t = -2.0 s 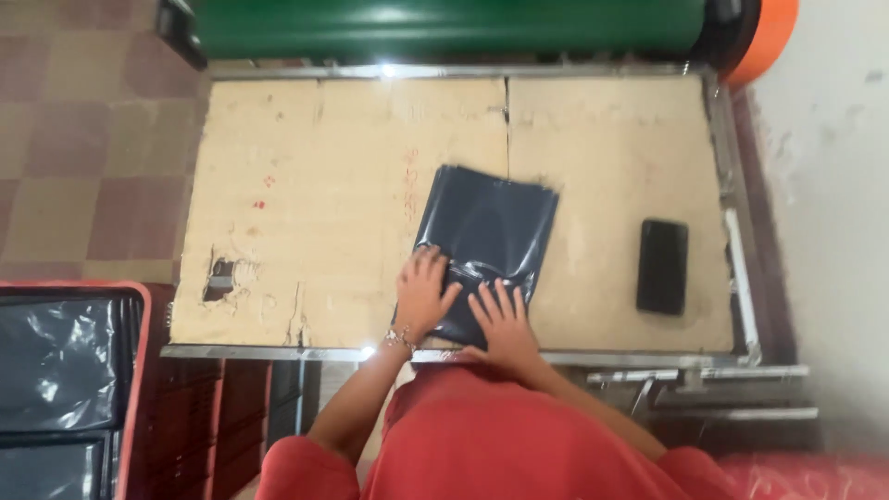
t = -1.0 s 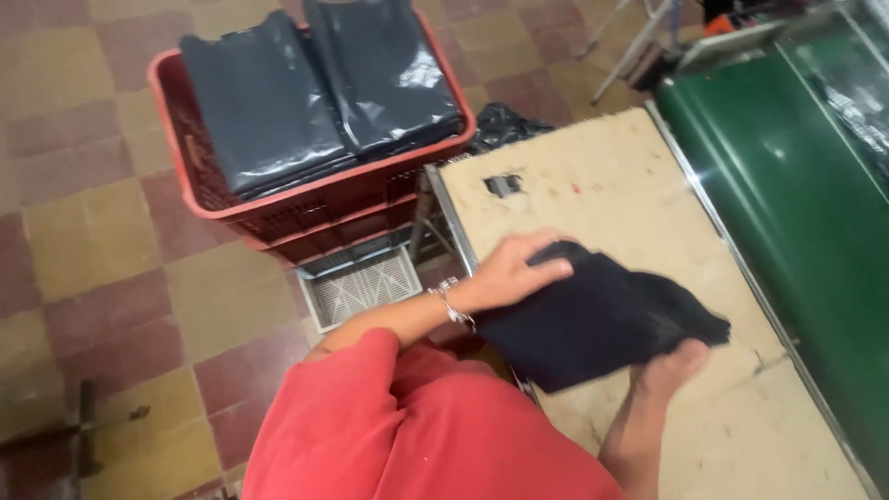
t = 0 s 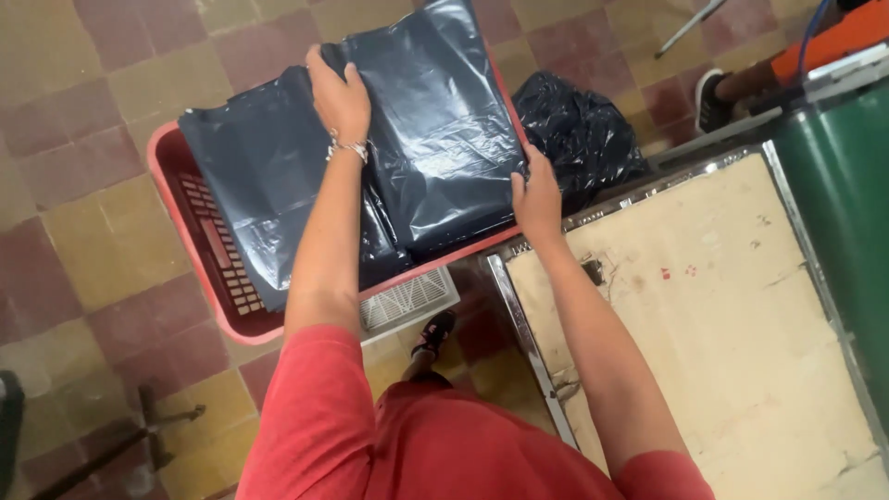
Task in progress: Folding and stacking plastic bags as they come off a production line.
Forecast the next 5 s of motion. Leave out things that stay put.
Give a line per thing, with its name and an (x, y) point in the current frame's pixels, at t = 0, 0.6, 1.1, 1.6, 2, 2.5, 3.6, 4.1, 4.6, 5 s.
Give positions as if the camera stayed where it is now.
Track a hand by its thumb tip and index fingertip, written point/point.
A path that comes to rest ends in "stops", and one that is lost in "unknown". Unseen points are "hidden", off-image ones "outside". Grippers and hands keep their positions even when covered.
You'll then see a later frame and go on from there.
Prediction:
black plastic bag: (433, 125) (428, 125) (435, 150) (436, 164) stops
left hand: (348, 66)/(321, 42) (477, 70)/(418, 28) (480, 84)/(426, 41) (566, 227)/(561, 190) (718, 436)/(735, 401) (710, 436)/(718, 409) (704, 437)/(713, 411) stops
right hand: (514, 175)/(526, 145) (416, 225)/(445, 156) (457, 238)/(478, 184) (693, 429)/(705, 421) outside outside stops

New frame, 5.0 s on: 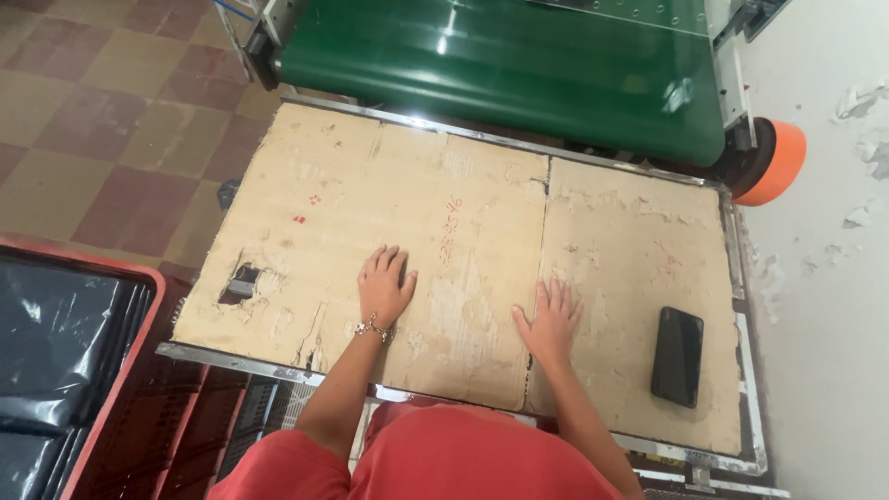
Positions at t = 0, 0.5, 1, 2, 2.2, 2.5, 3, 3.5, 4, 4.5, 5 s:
black plastic bag: outside outside outside outside outside (452, 102) (414, 245) (429, 214) (448, 200) (448, 247) (450, 271)
left hand: (415, 275)/(407, 256) (415, 275)/(408, 256) (416, 271)/(409, 255) (442, 116)/(451, 126) (419, 116)/(428, 126) (408, 144)/(412, 152) (306, 369)/(256, 354) (320, 88)/(322, 76) (283, 292)/(261, 304) (264, 335)/(253, 344) (446, 375)/(445, 338)
right hand: (515, 307)/(541, 282) (515, 307)/(541, 282) (516, 308)/(541, 282) (518, 311)/(544, 282) (519, 311)/(544, 284) (550, 301)/(575, 276) (618, 296)/(604, 291) (652, 328)/(654, 307) (592, 324)/(611, 323) (610, 371)/(626, 354) (451, 384)/(458, 340)

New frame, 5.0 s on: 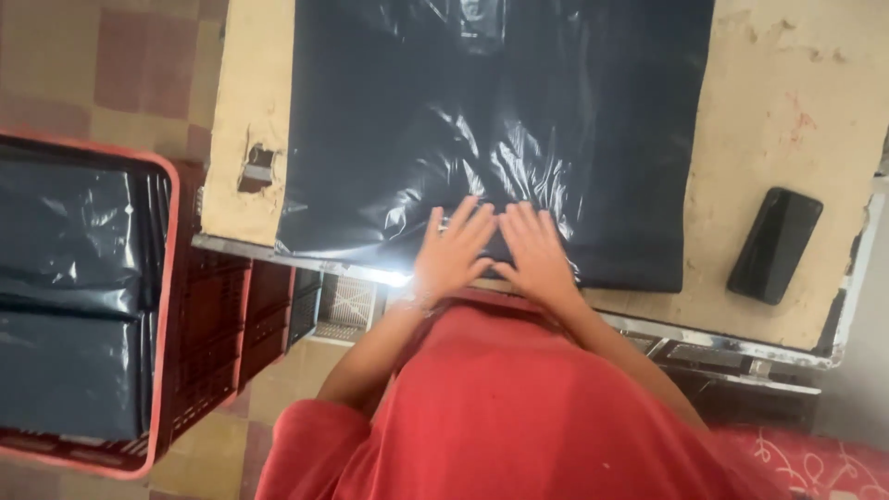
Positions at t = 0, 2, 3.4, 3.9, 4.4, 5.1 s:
black plastic bag: (493, 132) outside outside (559, 77) (553, 132) (536, 60)
left hand: (486, 256)/(486, 216) (306, 42)/(351, 31) outside (294, 176)/(307, 164) (483, 188)/(483, 154) (490, 125)/(486, 71)
right hand: (491, 265)/(501, 217) (706, 34)/(714, 13) outside (695, 216)/(687, 219) (482, 199)/(495, 155) (504, 122)/(530, 73)

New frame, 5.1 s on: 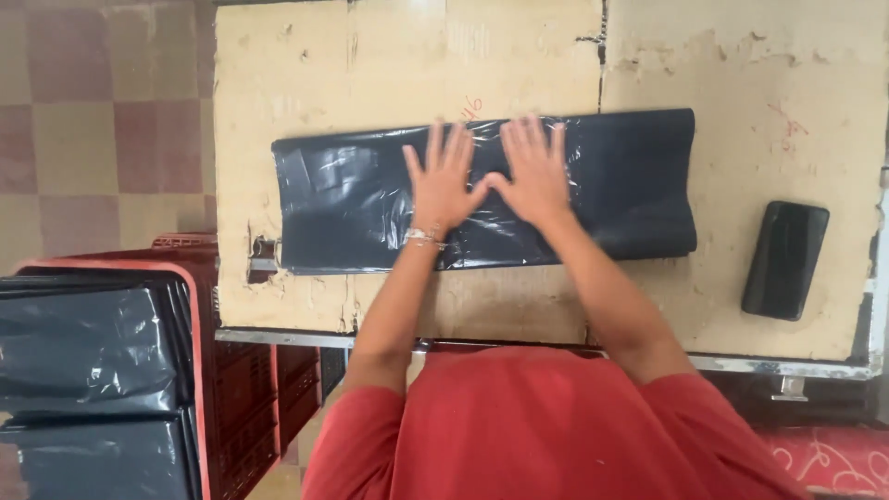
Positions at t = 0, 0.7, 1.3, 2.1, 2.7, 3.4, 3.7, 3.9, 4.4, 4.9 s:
black plastic bag: (486, 192) (497, 206) (570, 239) (587, 242) (490, 348) outside outside outside outside outside
left hand: (477, 180)/(464, 131) (382, 276)/(385, 268) (461, 199)/(476, 240) (515, 205)/(491, 193) (460, 320)/(450, 291) outside outside outside (41, 444)/(4, 469) (42, 446)/(7, 469)
right hand: (490, 176)/(507, 125) (440, 286)/(432, 239) (556, 278)/(542, 275) (585, 326)/(585, 322) (569, 274)/(583, 234) (93, 446)/(53, 422) (88, 456)/(43, 460) (103, 447)/(71, 447) (152, 494)/(101, 490) (167, 478)/(123, 475)

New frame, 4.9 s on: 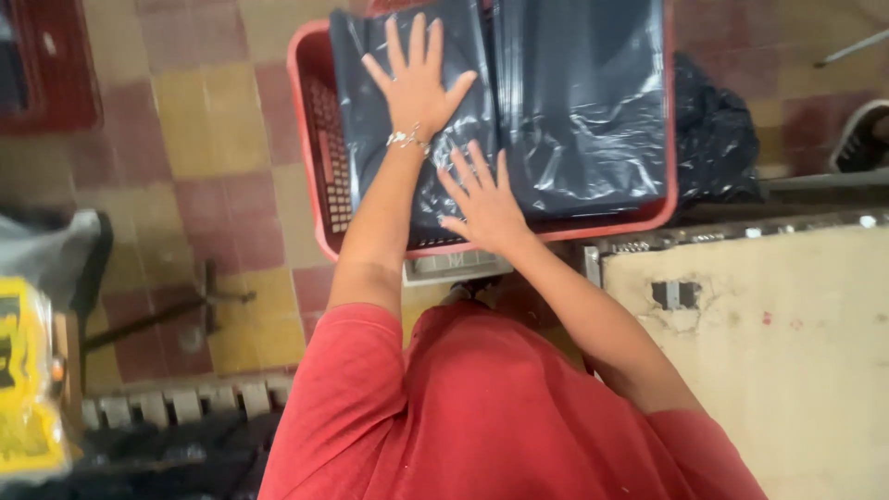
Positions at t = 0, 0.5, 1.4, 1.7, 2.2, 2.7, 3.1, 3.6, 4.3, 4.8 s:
black plastic bag: (417, 118) (622, 379) stops
left hand: (476, 72)/(435, 20) (568, 167)/(557, 138) (749, 471)/(763, 464) (747, 466)/(759, 460) (748, 464)/(760, 458) (745, 463)/(760, 458) stops
right hand: (442, 222)/(439, 169) (672, 379)/(690, 365) outside outside outside outside stops

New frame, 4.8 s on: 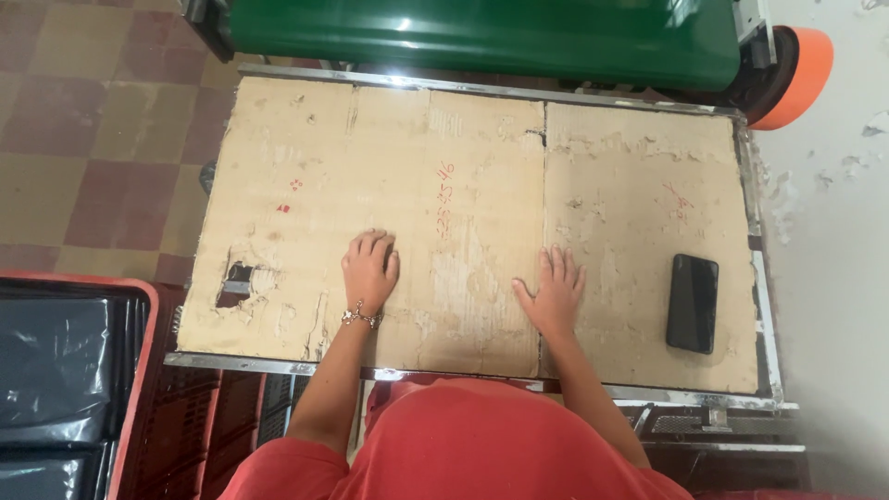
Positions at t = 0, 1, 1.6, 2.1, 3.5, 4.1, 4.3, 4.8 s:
black plastic bag: outside outside outside outside (388, 196) (417, 164) (425, 159) (429, 189)
left hand: (395, 255)/(394, 241) (394, 254)/(393, 241) (408, 186)/(405, 179) (414, 77)/(415, 89) (214, 65)/(230, 69) (262, 272)/(249, 279) (257, 264)/(252, 271) (255, 287)/(257, 292)
right hand: (516, 280)/(544, 251) (505, 277)/(531, 249) (452, 266)/(467, 231) (454, 264)/(469, 230) (662, 274)/(650, 273) (581, 256)/(599, 254) (605, 257)/(613, 263) (606, 279)/(619, 264)

